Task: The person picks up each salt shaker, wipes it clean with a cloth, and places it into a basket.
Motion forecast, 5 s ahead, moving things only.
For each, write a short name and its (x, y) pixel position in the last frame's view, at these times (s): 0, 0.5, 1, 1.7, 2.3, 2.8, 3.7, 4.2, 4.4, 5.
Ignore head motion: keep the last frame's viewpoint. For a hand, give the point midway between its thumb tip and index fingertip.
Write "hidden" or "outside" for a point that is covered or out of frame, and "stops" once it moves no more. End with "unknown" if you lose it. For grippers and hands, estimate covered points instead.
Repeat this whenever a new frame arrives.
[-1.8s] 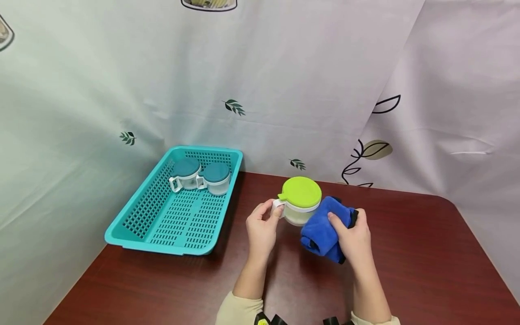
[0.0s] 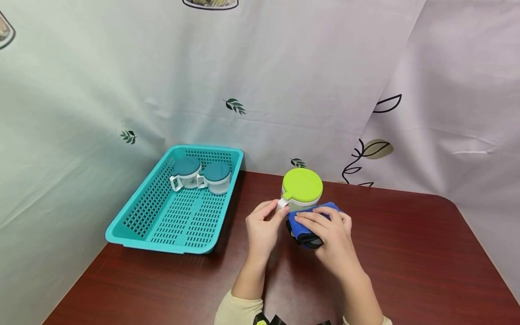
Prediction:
salt shaker with green lid: (301, 190) (298, 190) (297, 195) (299, 206) (304, 209) (308, 214) (309, 215) (308, 215) (309, 215) (304, 216)
blue cloth: (313, 225) (314, 224) (327, 218) (337, 217) (343, 222) (342, 223) (344, 219) (344, 218) (344, 218) (338, 218)
left hand: (281, 206) (277, 204) (274, 206) (270, 210) (275, 211) (281, 212) (285, 210) (280, 211) stops
right hand: (298, 227) (307, 227) (319, 227) (335, 227) (352, 207) (353, 205) (355, 206) (353, 206) (354, 206) (344, 206)

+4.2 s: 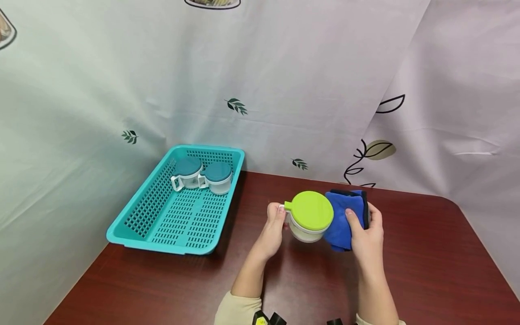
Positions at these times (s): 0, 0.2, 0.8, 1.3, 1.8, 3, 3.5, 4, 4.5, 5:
salt shaker with green lid: (310, 216) (311, 216) (306, 217) (305, 217) (306, 222) (317, 232) (313, 229) (313, 229) (302, 220) (297, 212)
blue cloth: (346, 219) (347, 219) (340, 219) (336, 202) (324, 194) (306, 200) (307, 199) (305, 199) (310, 190) (320, 192)
left hand: (282, 212) (282, 212) (282, 213) (282, 213) (284, 215) (297, 230) (294, 228) (292, 226) (281, 219) (276, 214)
right hand: (356, 207) (356, 207) (347, 207) (340, 194) (322, 189) (311, 199) (311, 199) (312, 197) (314, 193) (322, 192)

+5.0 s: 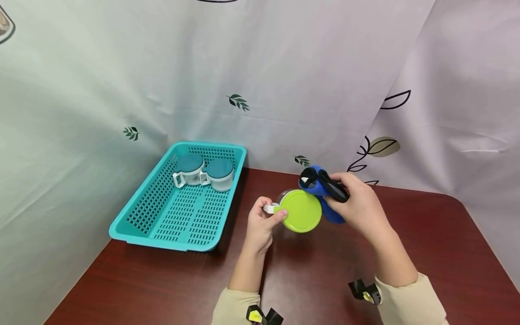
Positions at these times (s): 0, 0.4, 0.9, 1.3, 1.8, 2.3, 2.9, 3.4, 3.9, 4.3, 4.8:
salt shaker with green lid: (299, 210) (300, 208) (299, 206) (295, 203) (303, 204) (304, 201) (300, 193) (297, 191) (288, 190) (293, 186) (292, 187)
blue cloth: (323, 190) (328, 195) (331, 206) (332, 208) (340, 213) (340, 214) (334, 214) (324, 216) (312, 215) (311, 219) (312, 223)
right hand: (325, 190) (329, 192) (334, 196) (337, 200) (347, 204) (348, 208) (342, 208) (330, 216) (314, 221) (301, 226) (303, 230)

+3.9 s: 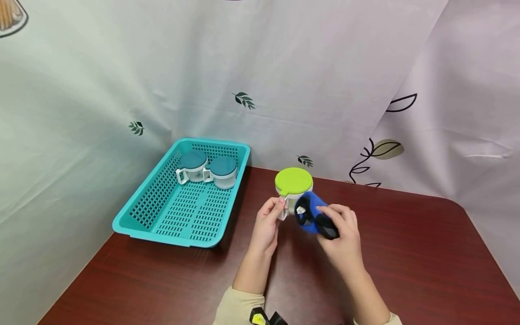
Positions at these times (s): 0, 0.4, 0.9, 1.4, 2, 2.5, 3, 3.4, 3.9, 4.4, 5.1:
salt shaker with green lid: (292, 190) (297, 186) (296, 186) (296, 188) (300, 193) (305, 198) (309, 204) (314, 211) (321, 222) (326, 232) (326, 232)
blue cloth: (315, 215) (315, 219) (316, 222) (319, 219) (337, 209) (342, 215) (344, 220) (346, 210) (337, 195) (326, 196) (311, 199)
left hand: (281, 205) (286, 206) (286, 207) (284, 206) (278, 206) (280, 208) (282, 211) (285, 213) (297, 223) (304, 228) (303, 227)
right hand: (317, 221) (305, 225) (306, 229) (315, 225) (339, 217) (349, 213) (353, 206) (351, 197) (339, 190) (332, 193) (318, 195)

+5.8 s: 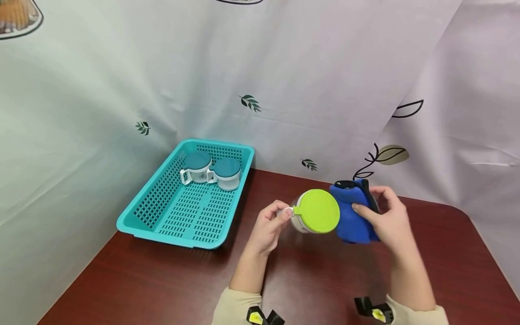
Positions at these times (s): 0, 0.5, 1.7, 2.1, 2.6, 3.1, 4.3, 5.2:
salt shaker with green lid: (316, 211) (310, 200) (301, 192) (306, 194) (305, 190) (307, 189) (301, 196) (304, 198)
blue cloth: (354, 211) (348, 216) (323, 227) (319, 230) (322, 224) (327, 221) (332, 222) (335, 223)
left hand: (291, 214) (284, 206) (277, 204) (281, 204) (286, 206) (288, 207) (273, 205) (277, 208)
right hand: (356, 199) (355, 206) (325, 234) (317, 237) (310, 234) (316, 232) (336, 227) (345, 215)

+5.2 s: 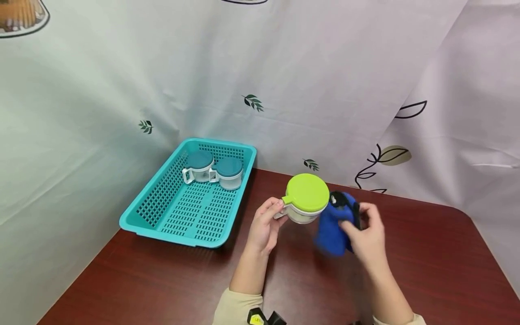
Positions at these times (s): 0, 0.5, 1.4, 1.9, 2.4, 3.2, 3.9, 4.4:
salt shaker with green lid: (306, 198) (314, 205) (325, 220) (327, 228) (328, 232) (324, 228) (313, 212) (306, 203)
blue cloth: (337, 223) (345, 206) (335, 193) (330, 196) (329, 196) (331, 194) (344, 196) (339, 208)
left hand: (280, 207) (286, 211) (295, 218) (299, 222) (302, 224) (294, 220) (283, 210) (276, 206)
right hand: (347, 215) (352, 196) (343, 200) (342, 198) (342, 198) (345, 199) (355, 210) (347, 215)

